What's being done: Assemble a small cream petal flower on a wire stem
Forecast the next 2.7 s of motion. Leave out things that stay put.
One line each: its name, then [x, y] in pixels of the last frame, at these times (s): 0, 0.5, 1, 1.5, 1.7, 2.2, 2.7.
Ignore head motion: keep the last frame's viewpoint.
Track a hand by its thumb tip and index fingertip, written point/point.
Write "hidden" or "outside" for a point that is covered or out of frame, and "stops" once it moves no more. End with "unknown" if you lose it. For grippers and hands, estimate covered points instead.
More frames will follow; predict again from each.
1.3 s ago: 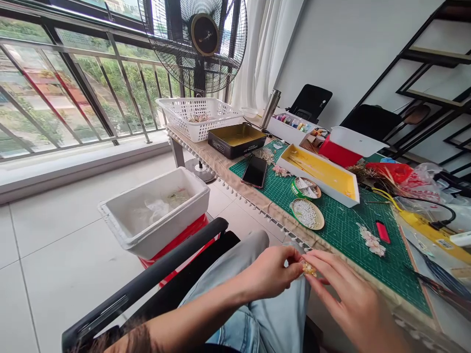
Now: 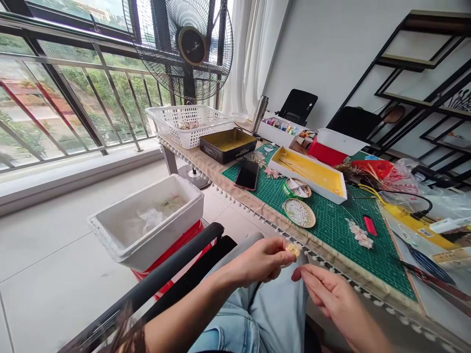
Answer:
small cream petal flower on a wire stem: [294, 251] [300, 258] [314, 275] [308, 276] [310, 276] [314, 276] [317, 280]
left hand: [302, 253]/[290, 259] [309, 266]/[294, 264] [314, 281]/[303, 281] [311, 286]/[296, 277] [299, 277]/[297, 286] [301, 281]/[307, 278] [299, 285]/[306, 298]
right hand: [299, 266]/[294, 283] [318, 264]/[315, 286] [333, 280]/[321, 305] [329, 283]/[319, 308] [306, 271]/[320, 299] [313, 258]/[321, 276] [327, 294]/[305, 290]

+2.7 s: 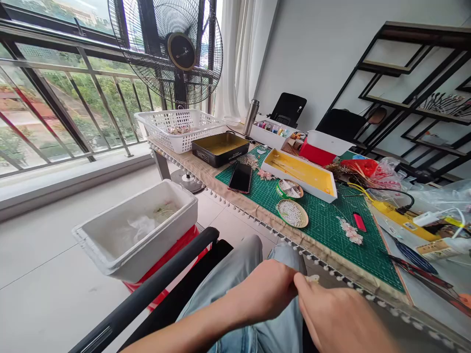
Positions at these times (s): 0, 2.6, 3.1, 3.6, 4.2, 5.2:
small cream petal flower on a wire stem: [311, 279] [307, 271] [309, 272] [294, 265] [294, 261] [299, 278]
left hand: [294, 285]/[302, 298] [296, 276]/[294, 278] [295, 272]/[290, 282] [286, 271]/[298, 268] [291, 245]/[296, 280] [294, 285]/[290, 300]

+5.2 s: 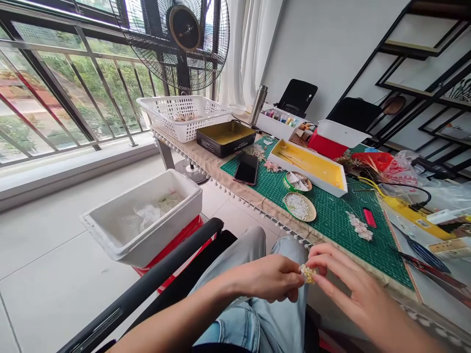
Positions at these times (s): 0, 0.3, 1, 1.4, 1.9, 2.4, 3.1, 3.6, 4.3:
small cream petal flower on a wire stem: [308, 274] [325, 316] [310, 281] [302, 262] [301, 252] [304, 244] [304, 253] [299, 253] [300, 261]
left hand: [302, 280]/[298, 295] [312, 310]/[301, 324] [305, 297]/[307, 315] [304, 270]/[296, 280] [308, 242]/[298, 267] [307, 238]/[304, 263] [310, 262]/[308, 281] [306, 264]/[302, 284] [294, 276]/[299, 294]
right hand: [318, 274]/[310, 272] [303, 260]/[315, 279] [303, 280]/[302, 285] [310, 271]/[301, 268] [315, 271]/[312, 283] [316, 262]/[307, 258] [307, 255]/[298, 250] [296, 247]/[291, 251] [299, 261]/[301, 263]

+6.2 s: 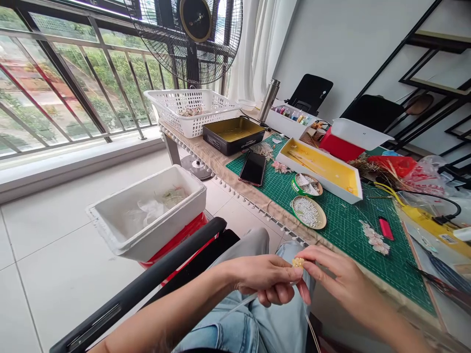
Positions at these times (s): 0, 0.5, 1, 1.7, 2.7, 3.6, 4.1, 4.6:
small cream petal flower on a wire stem: [298, 264] [300, 265] [294, 268] [288, 252] [287, 238] [298, 201] [285, 170] [259, 151]
left hand: [309, 270]/[306, 305] [300, 252]/[311, 303] [299, 251]/[308, 303] [297, 244]/[306, 281] [288, 229]/[295, 257] [304, 200]/[297, 214] [293, 167]/[290, 177] [267, 148]/[266, 155]
right hand: [302, 262]/[295, 266] [309, 271]/[300, 264] [302, 259]/[294, 259] [303, 282]/[296, 298] [340, 263]/[331, 275] unknown

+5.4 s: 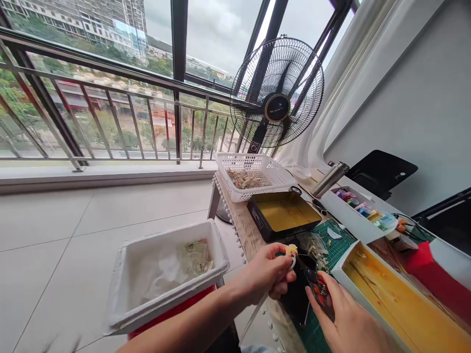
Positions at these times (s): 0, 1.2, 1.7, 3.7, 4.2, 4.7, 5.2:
small cream petal flower on a wire stem: [291, 251] [287, 224] [288, 219] [276, 199] [350, 288] outside outside
red-handled cutting pliers: [318, 288] [305, 241] [307, 239] [308, 214] [358, 294] outside hidden
left hand: [301, 263]/[292, 256] [291, 233]/[284, 232] [298, 213]/[287, 227] [285, 198]/[284, 203] [372, 312]/[357, 311] outside unknown
right hand: [310, 288]/[315, 273] [316, 250]/[315, 232] [302, 238]/[302, 244] [306, 214]/[308, 218] unknown

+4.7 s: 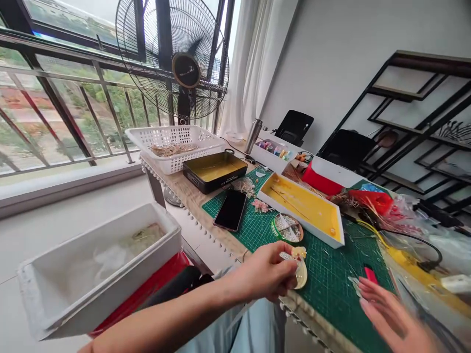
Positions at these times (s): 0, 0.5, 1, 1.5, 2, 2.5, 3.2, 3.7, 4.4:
small cream petal flower on a wire stem: [298, 254] [314, 288] [326, 314] [318, 325] [315, 336] [312, 345] outside outside outside
red-handled cutting pliers: [313, 246] [388, 327] stops
left hand: [297, 266]/[299, 262] [313, 303]/[322, 281] [328, 334]/outside [325, 346]/outside outside outside outside outside outside
right hand: [364, 303]/[360, 288] [312, 293]/[302, 291] [322, 321]/[316, 326] [320, 335]/[310, 349] [309, 335]/[300, 329] [309, 349]/[294, 316] outside/[306, 345] outside/[306, 352] outside/[306, 347]

